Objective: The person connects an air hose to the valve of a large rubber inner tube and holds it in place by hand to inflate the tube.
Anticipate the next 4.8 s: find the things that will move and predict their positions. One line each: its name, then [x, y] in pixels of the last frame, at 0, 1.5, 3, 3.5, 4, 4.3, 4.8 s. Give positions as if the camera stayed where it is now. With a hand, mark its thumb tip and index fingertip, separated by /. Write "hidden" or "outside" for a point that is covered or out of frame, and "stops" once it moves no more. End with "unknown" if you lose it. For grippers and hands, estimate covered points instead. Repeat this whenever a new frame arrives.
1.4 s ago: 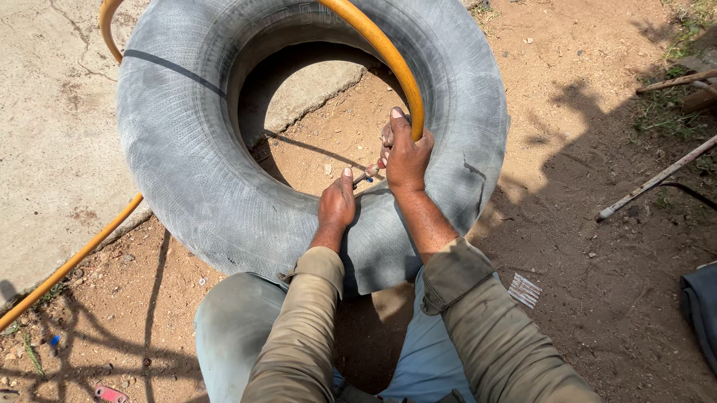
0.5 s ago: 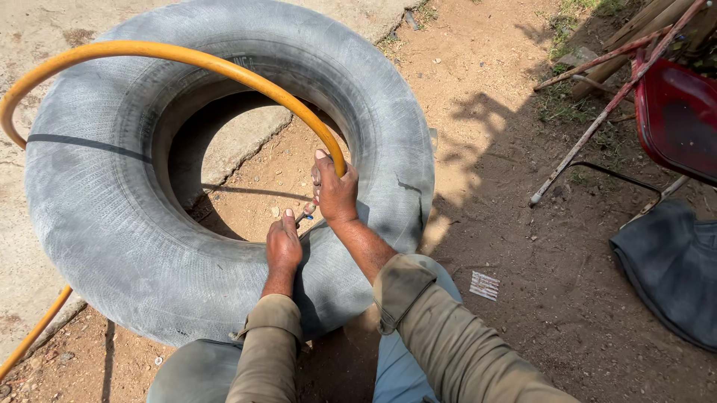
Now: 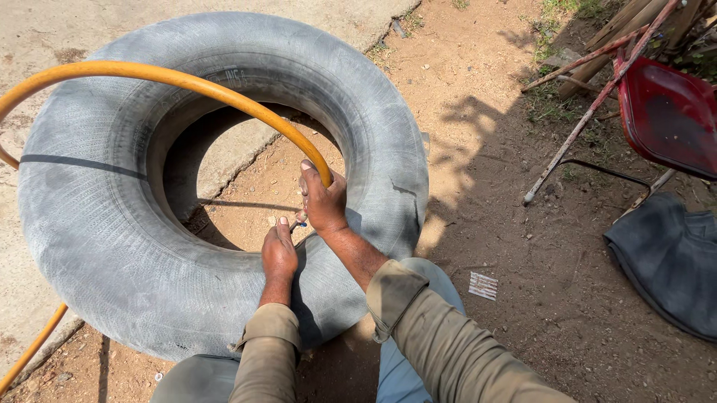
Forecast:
orange air hose with nozzle: [185, 81] [178, 79] [172, 80] [170, 80] [172, 81] [172, 80] [165, 81]
right hand: [306, 164]/[305, 184] [300, 165]/[294, 179] [297, 163]/[294, 182] [296, 165]/[290, 179] stops

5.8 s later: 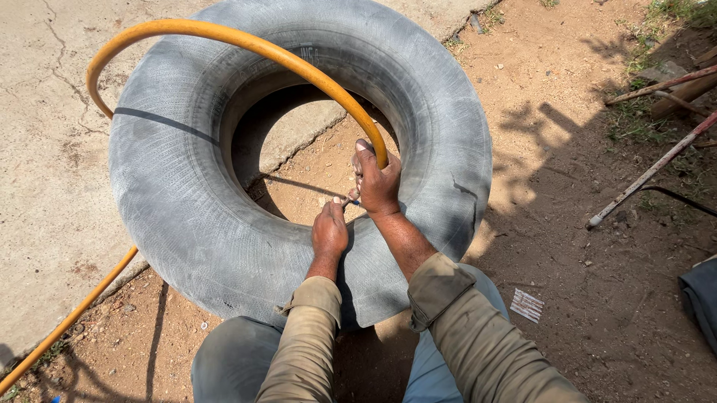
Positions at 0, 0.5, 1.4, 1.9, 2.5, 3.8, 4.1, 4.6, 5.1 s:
orange air hose with nozzle: [258, 45] [257, 43] [259, 42] [254, 39] [251, 41] [241, 63] [262, 41] [262, 69] [271, 66]
right hand: [360, 145]/[358, 161] [363, 144]/[361, 163] [364, 144]/[362, 164] [362, 143]/[360, 162] [363, 144]/[360, 160] [346, 169]/[346, 184] [351, 170]/[352, 189] [348, 184]/[350, 205] [354, 184]/[352, 204]

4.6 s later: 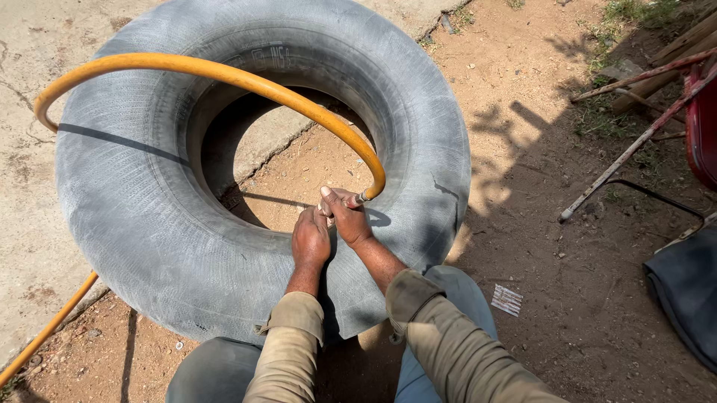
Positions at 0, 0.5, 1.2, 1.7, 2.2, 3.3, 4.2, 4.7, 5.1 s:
orange air hose with nozzle: [230, 74] [239, 70] [242, 68] [243, 57] [241, 58] [238, 61] [237, 51] [238, 57] [233, 57]

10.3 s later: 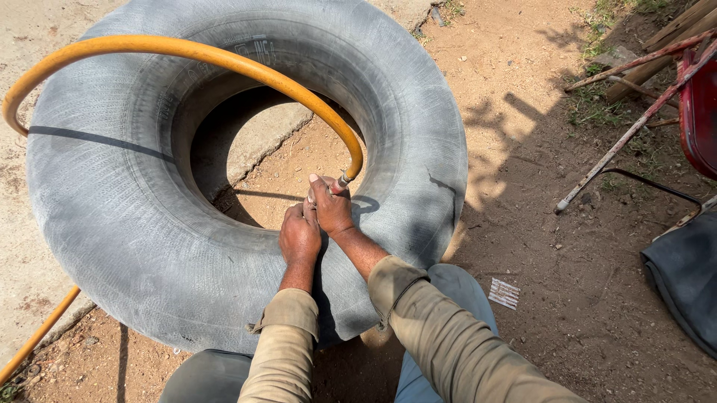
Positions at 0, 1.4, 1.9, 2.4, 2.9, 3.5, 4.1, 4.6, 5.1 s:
orange air hose with nozzle: [210, 55] [209, 49] [217, 46] stops

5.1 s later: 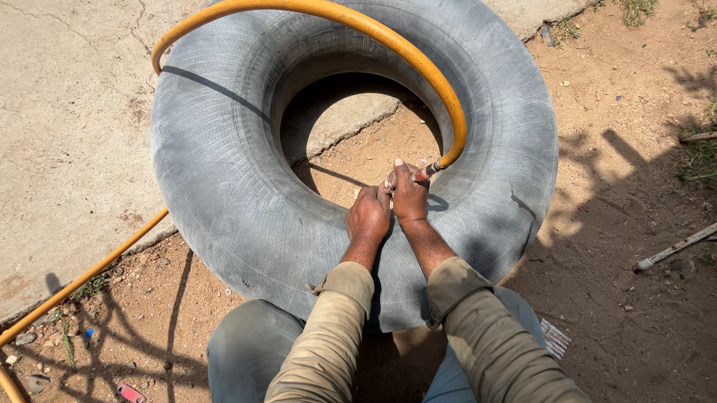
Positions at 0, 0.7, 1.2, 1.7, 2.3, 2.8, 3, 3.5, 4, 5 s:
orange air hose with nozzle: [337, 13] [337, 13] [336, 13] [336, 13] [326, 17] [333, 15] [334, 13] [335, 13] [379, 28] [448, 51]

